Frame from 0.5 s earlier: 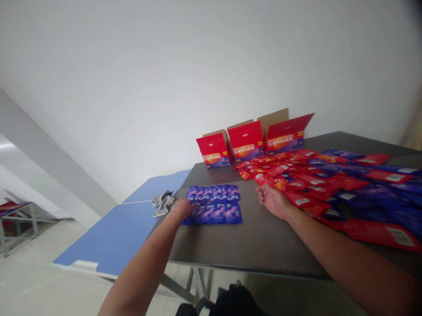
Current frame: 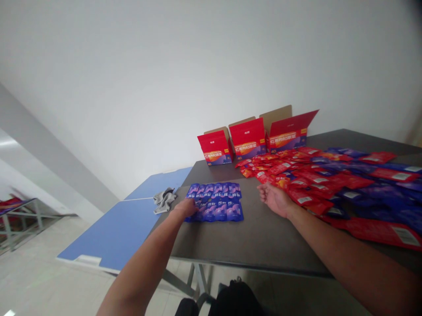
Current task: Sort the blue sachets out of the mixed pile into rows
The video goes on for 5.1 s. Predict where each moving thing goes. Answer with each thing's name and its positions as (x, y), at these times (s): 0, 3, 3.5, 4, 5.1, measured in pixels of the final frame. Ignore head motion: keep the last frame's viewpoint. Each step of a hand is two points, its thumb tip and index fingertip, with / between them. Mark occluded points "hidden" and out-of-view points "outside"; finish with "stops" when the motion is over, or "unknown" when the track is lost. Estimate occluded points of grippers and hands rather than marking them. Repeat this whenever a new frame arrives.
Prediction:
blue sachet: (191, 216) (182, 212) stops
blue sachet: hidden hidden outside outside (260, 191)
blue sachet: hidden hidden hidden outside (272, 194)
blue sachet: hidden hidden hidden outside (317, 182)
left hand: (197, 210)/(195, 207) (270, 209)/(266, 211) (270, 209)/(266, 212) (272, 209)/(268, 212) (263, 195)/(264, 192)

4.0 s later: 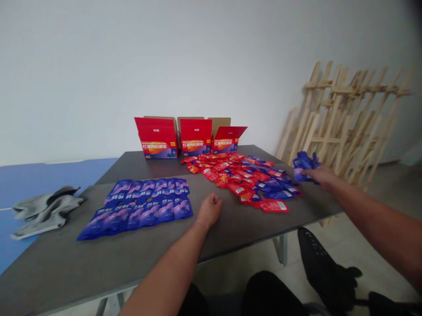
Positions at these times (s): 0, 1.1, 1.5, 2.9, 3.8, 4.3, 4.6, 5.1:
blue sachet: (303, 168) (209, 187) (205, 187) hidden (136, 219) hidden hidden hidden
blue sachet: (308, 165) (219, 189) (221, 183) (222, 185) (221, 185) (221, 185) (219, 185) (209, 174)
blue sachet: (314, 164) (248, 178) (225, 183) (226, 184) (225, 184) (224, 184) stops
left hand: (218, 202)/(216, 205) (214, 190)/(213, 187) (210, 188)/(206, 184) unknown
right hand: (301, 171)/(306, 168) (218, 186)/(219, 187) (217, 186)/(220, 187) (217, 187)/(218, 187) (216, 187)/(217, 188) (215, 188)/(217, 189) (213, 191)/(214, 187) (216, 181)/(214, 183)

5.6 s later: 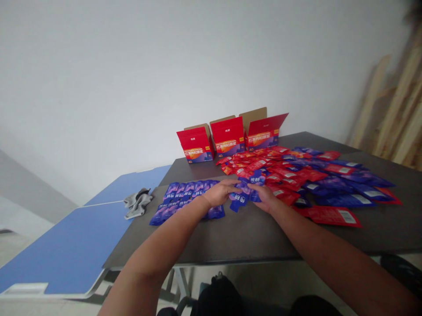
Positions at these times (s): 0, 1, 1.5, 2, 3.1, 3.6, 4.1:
blue sachet: (240, 196) (217, 176) (183, 184) (179, 188) hidden hidden hidden
blue sachet: (256, 185) (256, 185) (254, 186) (253, 186) (248, 185) (237, 184) (238, 175)
left hand: (231, 193)/(243, 192) (221, 184)/(214, 174) (187, 187)/(182, 188) (189, 189)/(184, 190) (245, 194)/(242, 191) (231, 175)/(225, 173) (247, 179)/(234, 174)

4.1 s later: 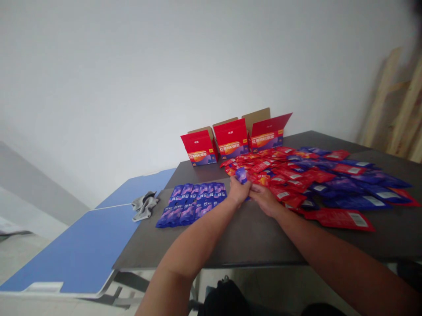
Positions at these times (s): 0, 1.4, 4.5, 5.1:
blue sachet: (242, 177) (188, 193) hidden hidden
left hand: (251, 181)/(238, 176) (200, 191)/(192, 189) (256, 204)/(256, 210) unknown

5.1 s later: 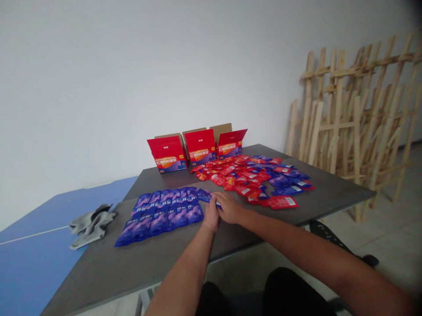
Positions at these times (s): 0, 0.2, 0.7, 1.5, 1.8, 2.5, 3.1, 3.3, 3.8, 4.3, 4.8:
blue sachet: (205, 196) (209, 196) (213, 197) (217, 202) (218, 200) (168, 212) (171, 214) (171, 216) (172, 219) hidden hidden
blue sachet: (208, 197) (212, 197) (215, 194) (229, 183) (226, 185) (225, 185) (224, 186) (224, 186) (222, 186) (218, 199) (179, 192)
right hand: (217, 208)/(210, 196) (218, 209)/(213, 193) (215, 199)/(214, 188) (228, 186)/(229, 188) (225, 188)/(227, 188) (223, 189)/(225, 188) (223, 189)/(225, 189) (223, 189)/(225, 189) (224, 191)/(224, 189) (220, 197)/(220, 187) (224, 194)/(221, 189)

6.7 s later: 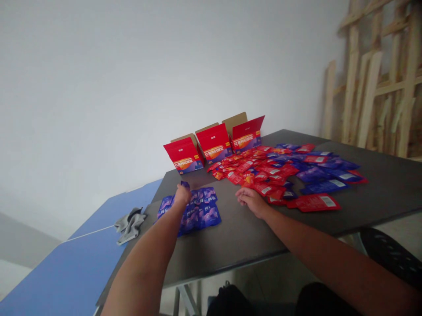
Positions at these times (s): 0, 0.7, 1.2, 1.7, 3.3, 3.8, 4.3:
blue sachet: (185, 187) (190, 194) (195, 195) (195, 195) hidden hidden hidden
blue sachet: hidden hidden hidden hidden hidden (314, 186) (278, 179)
left hand: (187, 192)/(185, 189) (193, 197)/(194, 197) (200, 195)/(195, 191) (203, 196)/(195, 194) (243, 208)/(240, 210) (243, 209)/(241, 210) (246, 203)/(246, 205)
right hand: (240, 198)/(237, 196) (240, 198)/(237, 196) (240, 198)/(237, 196) (240, 198)/(237, 196) (282, 167)/(279, 167) (328, 189)/(316, 186) (279, 180)/(278, 180)

